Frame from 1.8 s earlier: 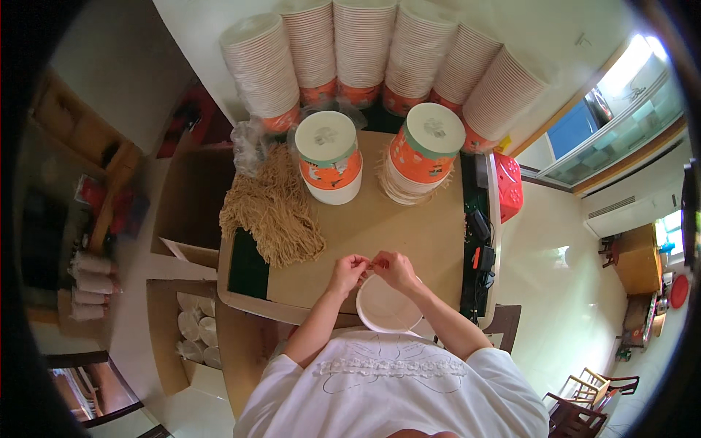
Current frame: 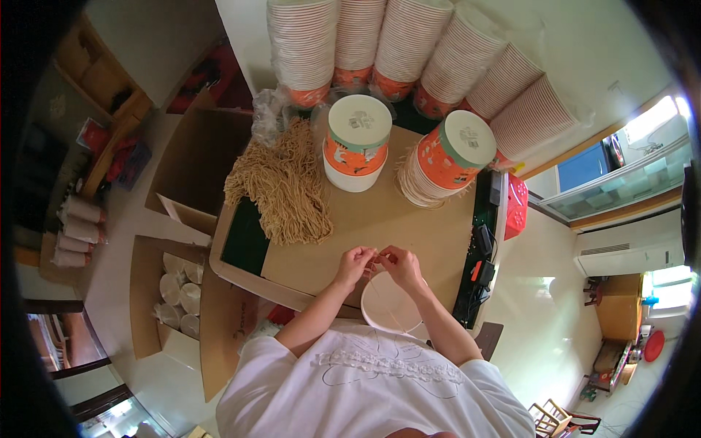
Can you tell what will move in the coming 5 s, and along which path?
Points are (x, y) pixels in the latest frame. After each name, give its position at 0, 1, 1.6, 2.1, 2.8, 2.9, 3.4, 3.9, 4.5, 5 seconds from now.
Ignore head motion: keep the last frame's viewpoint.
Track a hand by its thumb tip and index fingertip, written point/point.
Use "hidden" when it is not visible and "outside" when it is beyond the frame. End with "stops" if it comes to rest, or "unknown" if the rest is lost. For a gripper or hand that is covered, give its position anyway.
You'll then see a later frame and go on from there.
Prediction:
orange and green paper bucket with twine handle: (392, 303) (389, 296) (389, 295) (391, 299) (390, 295) (383, 297) (384, 296) (394, 272) (392, 286) (390, 289)
left hand: (373, 252)/(375, 252) (378, 250)/(378, 250) (374, 247)/(374, 251) (375, 243)/(374, 250) (383, 241)/(379, 243) (378, 238)/(374, 240) (379, 235)/(375, 237) (359, 240)/(357, 238) (378, 245)/(381, 241) (366, 246)/(373, 245)
right hand: (382, 258)/(383, 256) (384, 247)/(382, 247) (383, 252)/(382, 252) (391, 257)/(386, 262) (390, 256)/(388, 259) (392, 260)/(391, 264) (388, 257)/(386, 262) (431, 262)/(432, 265) (404, 263)/(409, 245) (410, 256)/(407, 254)

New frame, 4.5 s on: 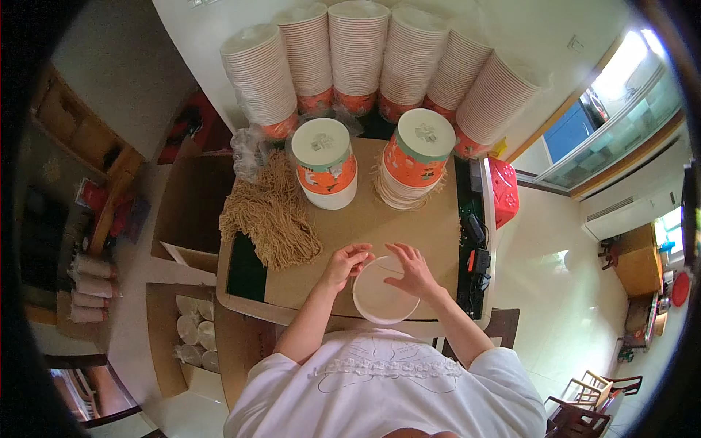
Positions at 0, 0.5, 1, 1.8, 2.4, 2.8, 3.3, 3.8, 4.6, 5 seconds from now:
orange and green paper bucket with twine handle: (386, 290) (387, 293) (367, 300) (440, 205) (450, 122) (434, 131) (420, 141) (421, 145) (417, 143) (425, 148)
left hand: (365, 254)/(368, 249) (357, 257)/(363, 255) (363, 254)/(367, 251) (376, 254)/(379, 240) (361, 254)/(363, 247) (360, 252)/(364, 245) (358, 252)/(363, 246) (361, 253)/(365, 248) (378, 188)/(380, 183) (384, 151)/(388, 152)
right hand: (394, 267)/(395, 248) (401, 259)/(398, 257) (389, 266)/(385, 269) (487, 219)/(489, 200) (493, 148)/(491, 138) (475, 152)/(472, 143) (456, 160)/(453, 152) (452, 163)/(449, 155) (435, 150)/(431, 133) (425, 154)/(423, 138)

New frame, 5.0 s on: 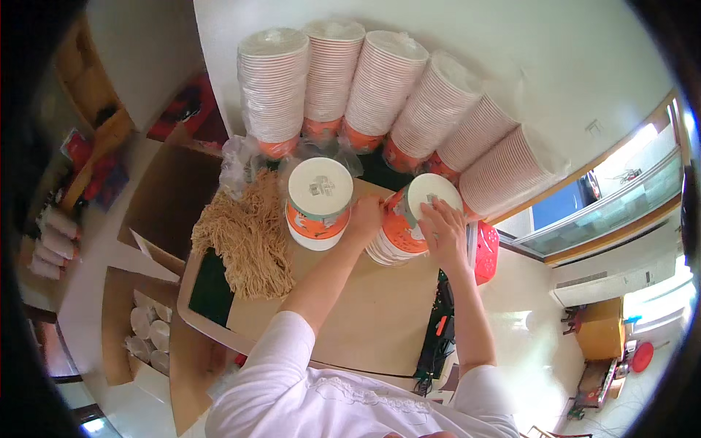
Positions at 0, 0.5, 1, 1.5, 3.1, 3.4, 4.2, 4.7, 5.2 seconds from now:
left hand: (378, 203)/(380, 204) (375, 202)/(377, 204) (378, 203)/(377, 203) (381, 209)/(379, 206) (386, 209)/(384, 208) (386, 210)/(384, 210) (381, 213)/(385, 212) (375, 230)/(370, 227) (413, 277)/(415, 274)
right hand: (423, 223)/(425, 206) (421, 224)/(423, 206) (423, 194)/(422, 186) (386, 208)/(383, 199) (388, 203)/(386, 200) (389, 203)/(387, 200) (386, 206)/(383, 204) (426, 171)/(423, 164) (436, 245)/(439, 243)

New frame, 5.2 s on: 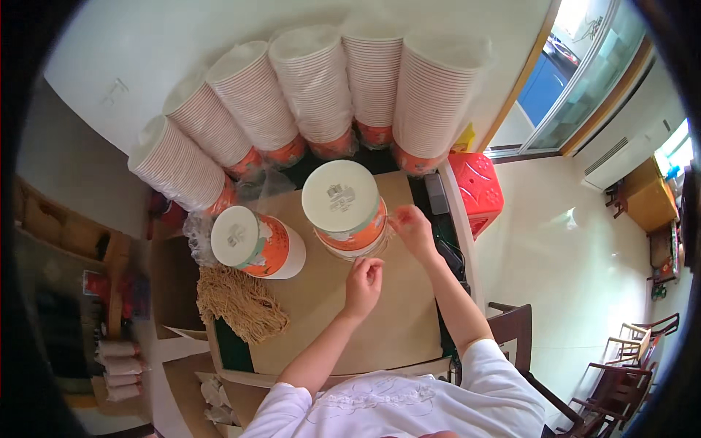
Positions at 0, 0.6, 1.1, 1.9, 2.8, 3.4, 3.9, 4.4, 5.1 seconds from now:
orange and green paper bucket: (248, 238) (248, 238) (248, 238) (248, 238) (248, 238) (248, 238) (255, 237) (252, 238) (233, 239)
left hand: (379, 269)/(379, 265) (402, 251)/(399, 230) (409, 252)/(400, 228) (400, 242)/(399, 235) (389, 269)/(387, 256) (273, 304)/(271, 298) (252, 262)/(255, 263) (249, 262)/(251, 262) (222, 253)/(225, 247)
right hand: (397, 220)/(400, 215) (392, 215)/(393, 211) (393, 217)/(393, 218) (393, 220)/(391, 222) (393, 212)/(393, 211) (337, 271)/(335, 268) (307, 241)/(306, 245) (305, 246)/(306, 252) (287, 234)/(288, 237)

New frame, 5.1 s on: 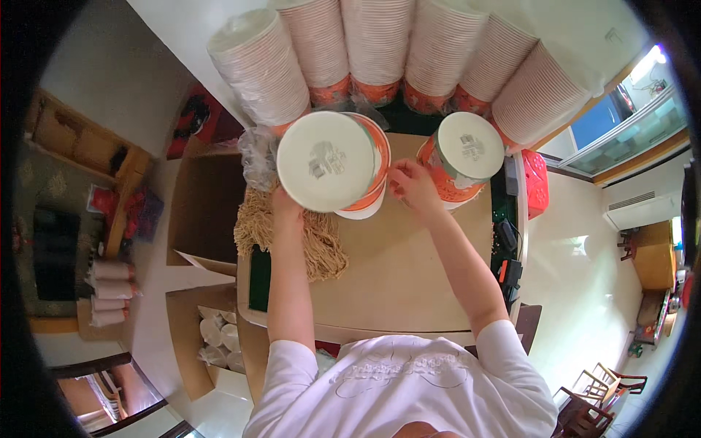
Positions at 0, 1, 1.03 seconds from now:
orange and green paper bucket: (331, 161) (426, 295) (427, 294)
left hand: (298, 177)/(301, 171) (337, 254)/(334, 255) (337, 252)/(334, 252)
right hand: (391, 171)/(389, 174) (445, 315)/(441, 308) (445, 315)/(441, 308)

